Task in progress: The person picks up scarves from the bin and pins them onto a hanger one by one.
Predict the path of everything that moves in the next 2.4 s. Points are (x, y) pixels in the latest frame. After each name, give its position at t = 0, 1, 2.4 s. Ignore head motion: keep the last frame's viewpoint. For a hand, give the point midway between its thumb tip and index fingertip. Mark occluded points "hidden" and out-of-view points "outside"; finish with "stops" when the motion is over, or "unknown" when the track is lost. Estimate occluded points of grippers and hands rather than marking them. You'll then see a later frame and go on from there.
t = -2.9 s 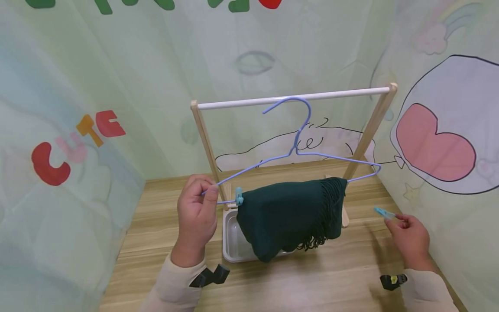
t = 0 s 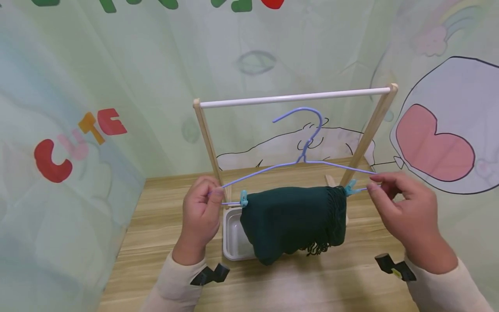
blue wire hanger: (302, 162) (327, 159) hidden
dark green fringed scarf: (294, 222) (316, 222) hidden
turquoise clothespin: (350, 188) (380, 198) hidden
turquoise clothespin: (244, 198) (263, 190) hidden
left hand: (212, 194) (213, 165) unknown
right hand: (357, 179) (390, 184) unknown

